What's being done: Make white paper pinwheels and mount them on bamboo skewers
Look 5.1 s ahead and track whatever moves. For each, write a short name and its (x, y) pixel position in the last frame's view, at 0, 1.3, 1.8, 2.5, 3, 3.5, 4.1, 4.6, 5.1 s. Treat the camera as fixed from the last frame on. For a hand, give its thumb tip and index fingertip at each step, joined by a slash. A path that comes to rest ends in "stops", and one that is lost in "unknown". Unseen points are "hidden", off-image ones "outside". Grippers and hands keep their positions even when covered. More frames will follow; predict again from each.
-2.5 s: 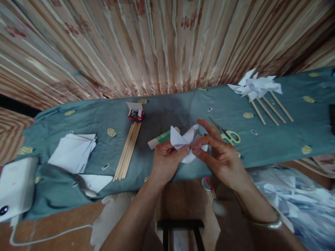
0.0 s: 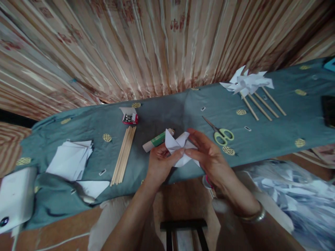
right hand: (186, 150)/(189, 132) (186, 149)/(189, 133) (186, 149)/(188, 134) (186, 148)/(189, 135) (186, 149)/(189, 136) (186, 149)/(189, 135) (186, 149)/(187, 138) (186, 149)/(186, 139) (185, 151)/(185, 145)

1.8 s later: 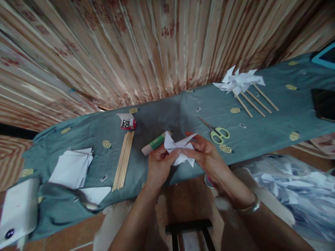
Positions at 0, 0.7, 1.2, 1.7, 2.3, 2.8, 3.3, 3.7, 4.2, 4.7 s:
left hand: (182, 150)/(180, 147) (182, 149)/(180, 148) (181, 150)/(180, 150) (183, 150)/(180, 148) (185, 154)/(181, 148) (186, 155)/(181, 148) (183, 153)/(180, 146) (182, 151)/(178, 145) (179, 148)/(175, 142) (160, 141)/(163, 138)
right hand: (182, 151)/(184, 135) (182, 150)/(185, 136) (182, 150)/(185, 138) (182, 150)/(185, 137) (182, 150)/(184, 140) (182, 150)/(183, 141) (181, 152)/(182, 147) (181, 151)/(182, 145) (179, 151)/(180, 138) (179, 147)/(180, 138)

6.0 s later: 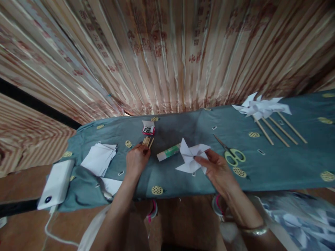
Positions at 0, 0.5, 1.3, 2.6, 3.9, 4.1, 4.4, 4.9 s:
white paper pinwheel: (193, 157) (192, 166) (201, 182) (206, 178) (196, 177) stops
metal thumbtack: (194, 158) (195, 167) hidden hidden hidden hidden hidden hidden
bamboo skewer: (150, 146) (166, 164) (186, 190) (188, 191) (192, 222) (193, 224) (194, 225) (196, 223)
left hand: (147, 150)/(149, 150) (170, 163)/(168, 163) (194, 180)/(193, 185) (197, 183)/(195, 191) (201, 204)/(199, 193) (200, 206)/(199, 195) (200, 206)/(200, 198) (202, 208)/(202, 206)
right hand: (195, 157)/(196, 149) (195, 167)/(194, 156) (211, 188)/(206, 172) (214, 180)/(213, 163) (198, 179)/(197, 172) (198, 180)/(198, 172) (198, 180)/(199, 172) (199, 179)/(196, 172)

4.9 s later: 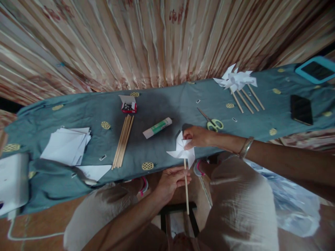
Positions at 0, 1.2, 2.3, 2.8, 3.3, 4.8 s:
white paper pinwheel: (183, 150) (182, 148) (186, 128) (191, 122) (190, 117) (186, 113)
metal thumbtack: hidden hidden (187, 127) (191, 121) (190, 116) (187, 112)
bamboo skewer: (186, 184) (189, 184) (177, 164) (177, 154) (178, 144) (177, 139)
left hand: (191, 171)/(189, 170) (192, 171)/(190, 171) (185, 150)/(186, 152) (187, 142)/(187, 140) (185, 137)/(185, 134) (184, 133)/(183, 130)
right hand: (185, 149)/(183, 144) (185, 149)/(183, 144) (186, 130)/(188, 125) (190, 123)/(190, 119) (192, 115)/(193, 115) (190, 112)/(191, 111)

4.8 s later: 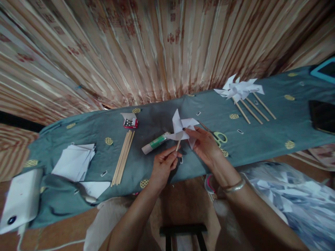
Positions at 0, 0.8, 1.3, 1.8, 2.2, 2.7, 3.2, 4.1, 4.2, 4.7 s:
white paper pinwheel: (183, 130) (178, 124) (177, 124) (185, 127) (183, 126) (180, 125) (180, 125) (187, 129) stops
metal thumbtack: (184, 129) (179, 124) (178, 124) (185, 127) (183, 126) (181, 125) (181, 125) (187, 129) stops
bamboo skewer: (174, 157) (170, 151) (170, 152) (173, 154) (173, 153) (172, 151) (171, 153) (175, 157) stops
left hand: (181, 152)/(181, 147) (175, 147)/(175, 142) (175, 147)/(175, 145) (180, 149)/(180, 149) (179, 148)/(178, 148) (177, 147)/(176, 147) (177, 148)/(175, 148) (181, 151)/(180, 150) stops
right hand: (185, 130)/(187, 128) (186, 133)/(188, 136) (181, 136)/(182, 144) (199, 123)/(198, 123) (193, 128)/(193, 131) (189, 132)/(189, 135) (185, 135)/(184, 138) (205, 122)/(204, 122) (199, 125)/(198, 127) (197, 128)/(196, 129)

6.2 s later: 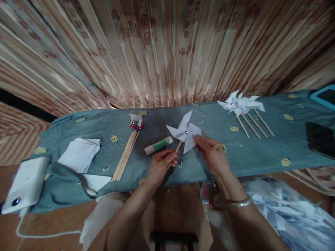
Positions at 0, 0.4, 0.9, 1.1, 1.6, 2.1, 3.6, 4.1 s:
right hand: (194, 138)/(195, 145) (189, 140)/(189, 148) (193, 139)/(191, 151) (201, 135)/(199, 147) (204, 132)/(201, 135) (198, 135)/(195, 140) (193, 139)/(194, 147) (188, 141)/(188, 152)

